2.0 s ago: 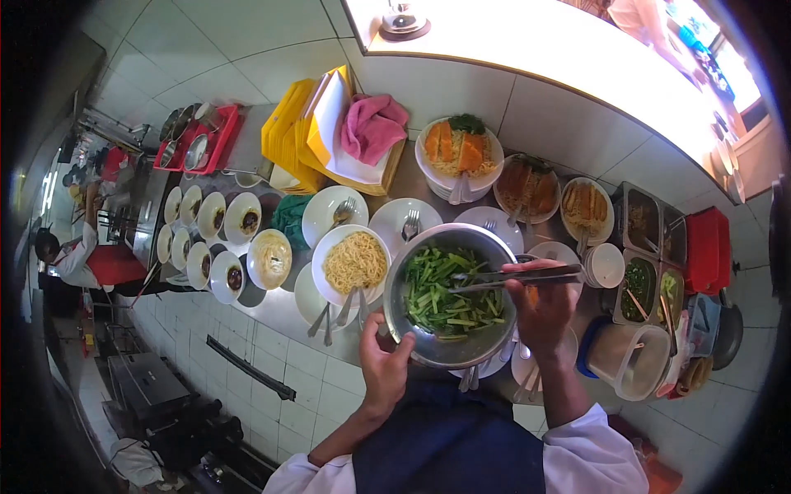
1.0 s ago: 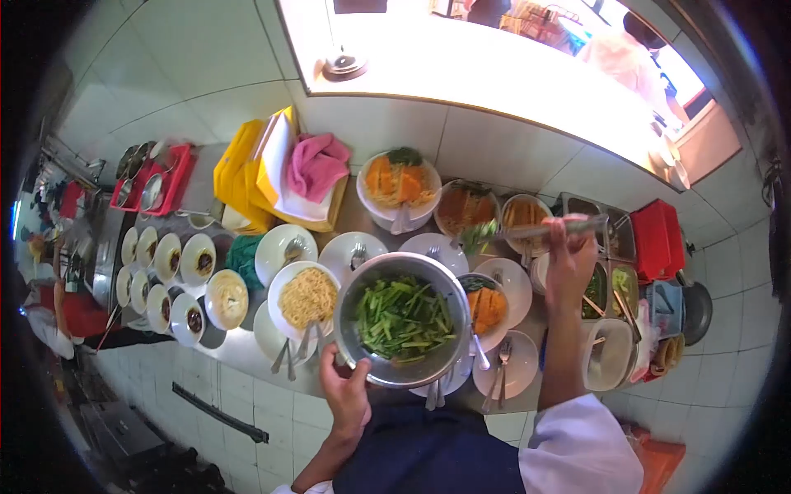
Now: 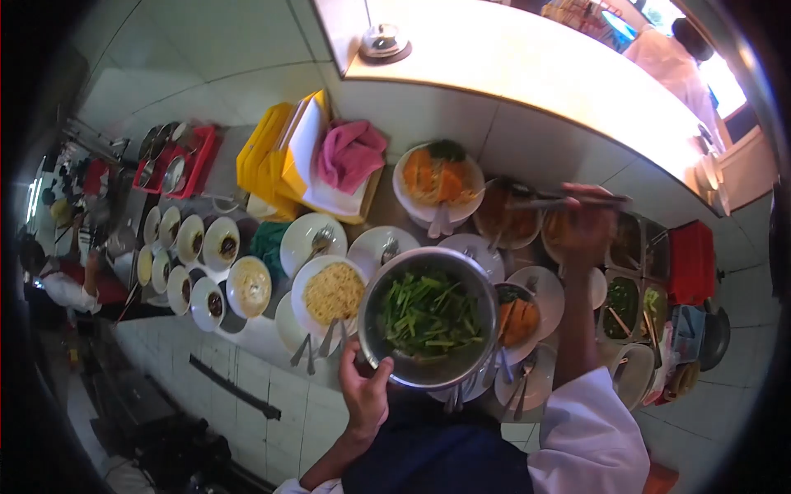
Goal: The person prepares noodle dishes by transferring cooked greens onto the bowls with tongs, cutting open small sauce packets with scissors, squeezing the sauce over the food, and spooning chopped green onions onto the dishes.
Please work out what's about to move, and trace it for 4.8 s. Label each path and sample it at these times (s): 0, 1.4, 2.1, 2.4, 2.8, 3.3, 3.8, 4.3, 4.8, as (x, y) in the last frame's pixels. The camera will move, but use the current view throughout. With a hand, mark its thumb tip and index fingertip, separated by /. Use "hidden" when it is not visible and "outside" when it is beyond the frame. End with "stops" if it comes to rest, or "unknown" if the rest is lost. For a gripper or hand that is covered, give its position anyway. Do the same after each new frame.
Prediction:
steel bowl of cooked greens: (428, 317) (475, 324) (476, 296) (482, 297) (479, 300) (472, 314) (473, 312) (466, 305) (466, 315)
metal tongs: (566, 201) (583, 293) (605, 199) (606, 194) (622, 217) (524, 277) (609, 238) (597, 193) (603, 200)
left hand: (389, 361)/(370, 344) (428, 361)/(413, 343) (435, 341)/(417, 317) (439, 338)/(421, 320) (436, 341)/(417, 325) (434, 356)/(419, 340) (432, 353)/(416, 337) (425, 348)/(409, 334) (424, 359)/(406, 341)
right hand: (566, 204)/(577, 195) (596, 286)/(603, 286) (597, 204)/(606, 193) (601, 200)/(609, 193) (621, 217)/(629, 215) (514, 284)/(524, 272) (620, 233)/(623, 233) (597, 197)/(599, 190) (604, 202)/(608, 194)

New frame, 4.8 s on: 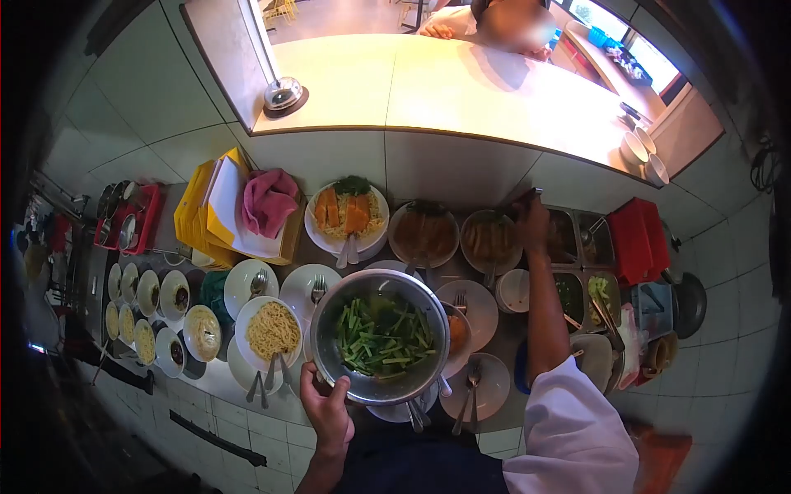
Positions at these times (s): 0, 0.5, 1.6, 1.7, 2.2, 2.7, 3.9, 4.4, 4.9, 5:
steel bowl of cooked greens: (379, 336) (385, 336) (387, 332) (390, 335) (388, 338) (385, 339) (388, 342) (394, 346) (394, 339) (391, 338)
metal tongs: (519, 203) (535, 197) (499, 307) (469, 299) (447, 303) (427, 334) (441, 321) (428, 329) (524, 254) (549, 219)
left hand: (346, 380)/(326, 365) (351, 382)/(331, 365) (356, 375)/(339, 361) (357, 377)/(340, 362) (357, 383)/(340, 366) (355, 380)/(338, 367) (357, 382)/(340, 367) (361, 384)/(345, 371) (359, 379)/(342, 367) (356, 378)/(338, 366)
right hand: (520, 204)/(523, 196) (539, 195)/(542, 192) (512, 309)/(527, 289) (470, 307)/(488, 287) (444, 300)/(460, 290) (423, 339)/(426, 321) (437, 332)/(438, 311) (427, 329)/(432, 318) (544, 241)/(546, 236) (557, 210)/(565, 207)

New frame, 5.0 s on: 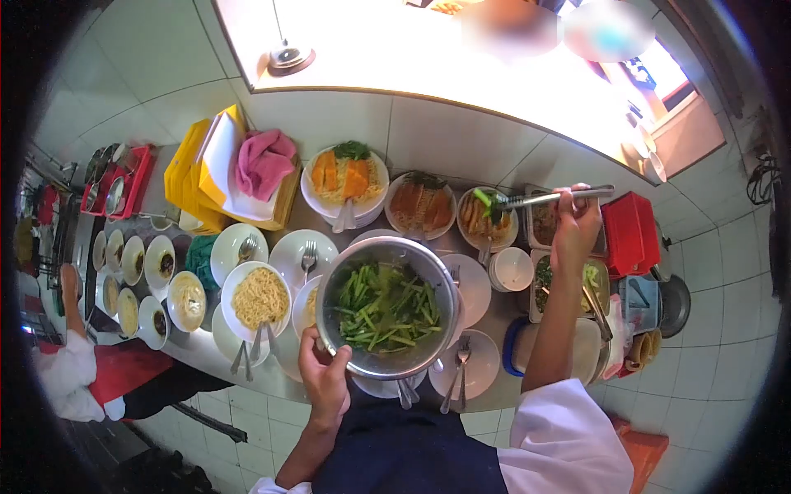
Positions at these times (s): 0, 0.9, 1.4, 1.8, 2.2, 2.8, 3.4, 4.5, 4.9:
steel bowl of cooked greens: (387, 308) (380, 298) (379, 297) (373, 305) (376, 313) (376, 316) (370, 311) (191, 315) (139, 191)
metal tongs: (552, 198) (519, 184) (519, 183) (444, 278) (417, 341) (427, 330) (544, 224) (225, 341) (148, 187)
left hand: (349, 349)/(331, 335) (341, 343)/(322, 323) (340, 344)/(320, 324) (340, 348)/(322, 335) (341, 357)/(323, 339) (342, 358)/(323, 339) (337, 353)/(318, 339) (190, 364)/(178, 350) (140, 206)/(132, 213)
right hand: (561, 190)/(568, 188) (520, 188)/(526, 180) (524, 187)/(530, 179) (441, 284)/(455, 263) (406, 353)/(408, 339) (411, 342)/(415, 335) (553, 219)/(560, 218) (384, 378)/(370, 365) (453, 420)/(453, 405)

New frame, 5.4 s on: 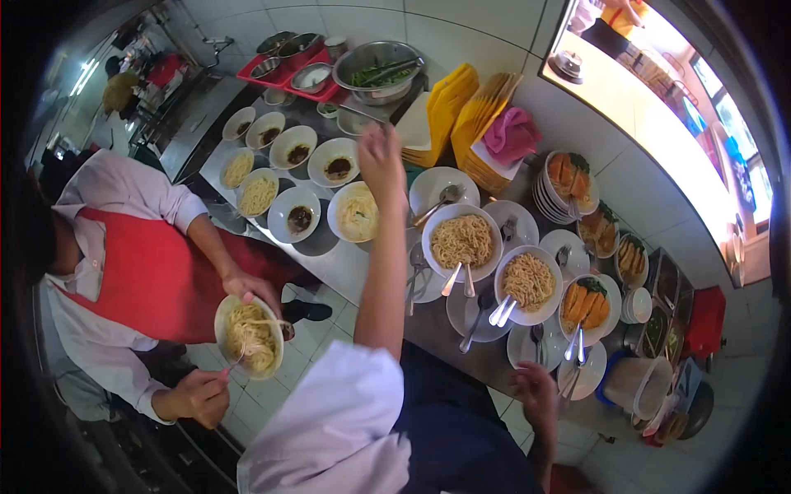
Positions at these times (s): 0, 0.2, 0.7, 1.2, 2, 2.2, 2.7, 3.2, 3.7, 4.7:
white plate with fork and spoon: (423, 266) (423, 266) (412, 265) (406, 267) (398, 273) stops
left hand: (394, 133)/(378, 133) (398, 263)/(383, 248) (387, 282)/(384, 274) (379, 283)/(376, 275) (385, 294)/(366, 282) (400, 320)/(388, 308) (468, 385)/(473, 379) (504, 427)/(516, 415) (504, 446)/(512, 427) (414, 431)/(404, 421)
right hand: (524, 378)/(524, 365) (514, 324)/(511, 315) (497, 231)/(493, 217) (497, 234)/(491, 218) (496, 237)/(492, 222) (494, 237)/(492, 221) (601, 321)/(602, 305) (688, 405)/(688, 398) (695, 380)/(695, 374) (453, 433)/(444, 425)

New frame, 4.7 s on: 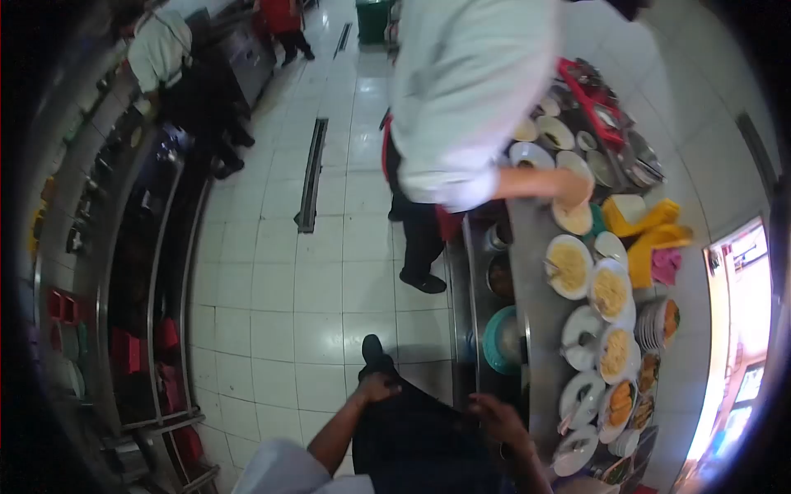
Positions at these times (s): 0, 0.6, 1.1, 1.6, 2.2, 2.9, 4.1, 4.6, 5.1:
bunch of red sauce packets: hidden hidden hidden (474, 225) (454, 352) (418, 412) (550, 396) (555, 385) (555, 388)
small red sauce packet: hidden hidden hidden hidden hidden (471, 359) hidden (532, 450) (537, 431)
left hand: (396, 395)/(395, 379) (364, 358)/(340, 350) (369, 338)/(349, 341) (380, 326)/(377, 321) (453, 328)/(460, 341) (421, 405)/(423, 407) (541, 413)/(558, 406) (542, 421)/(564, 404) (559, 436)/(558, 428)
right hand: (480, 416)/(477, 403) (490, 195)/(490, 191) (497, 178)/(503, 173) (474, 223)/(472, 216) (483, 360)/(475, 349) (445, 409)/(444, 408) (492, 447)/(495, 441) (551, 467)/(562, 456) (576, 440)/(583, 435)

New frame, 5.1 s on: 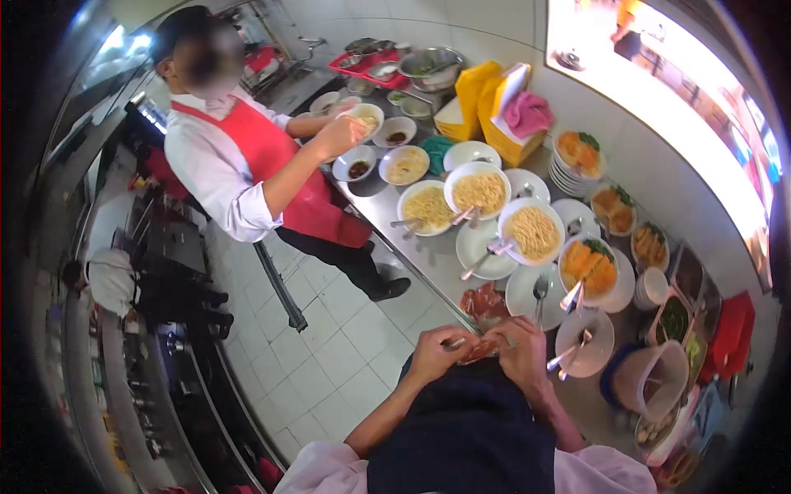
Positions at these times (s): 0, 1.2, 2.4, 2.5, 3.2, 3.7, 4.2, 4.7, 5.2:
small red sauce packet: (478, 350) (410, 260) (433, 286) (433, 295) (434, 357) (364, 387) (280, 422) (253, 420) (255, 378)
left hand: (474, 344)/(472, 338) (412, 250)/(417, 242) (436, 290)/(440, 287) (448, 297)/(450, 295) (440, 357)/(445, 361) (331, 398)/(339, 398) (250, 427)/(260, 422) (236, 427)/(242, 421) (245, 379)/(247, 376)
right hand: (490, 339)/(493, 331) (413, 262)/(418, 254) (448, 301)/(454, 304) (456, 313)/(461, 314) (448, 364)/(451, 364) (338, 398)/(350, 387) (238, 426)/(245, 423) (219, 426)/(213, 425) (237, 370)/(237, 365)

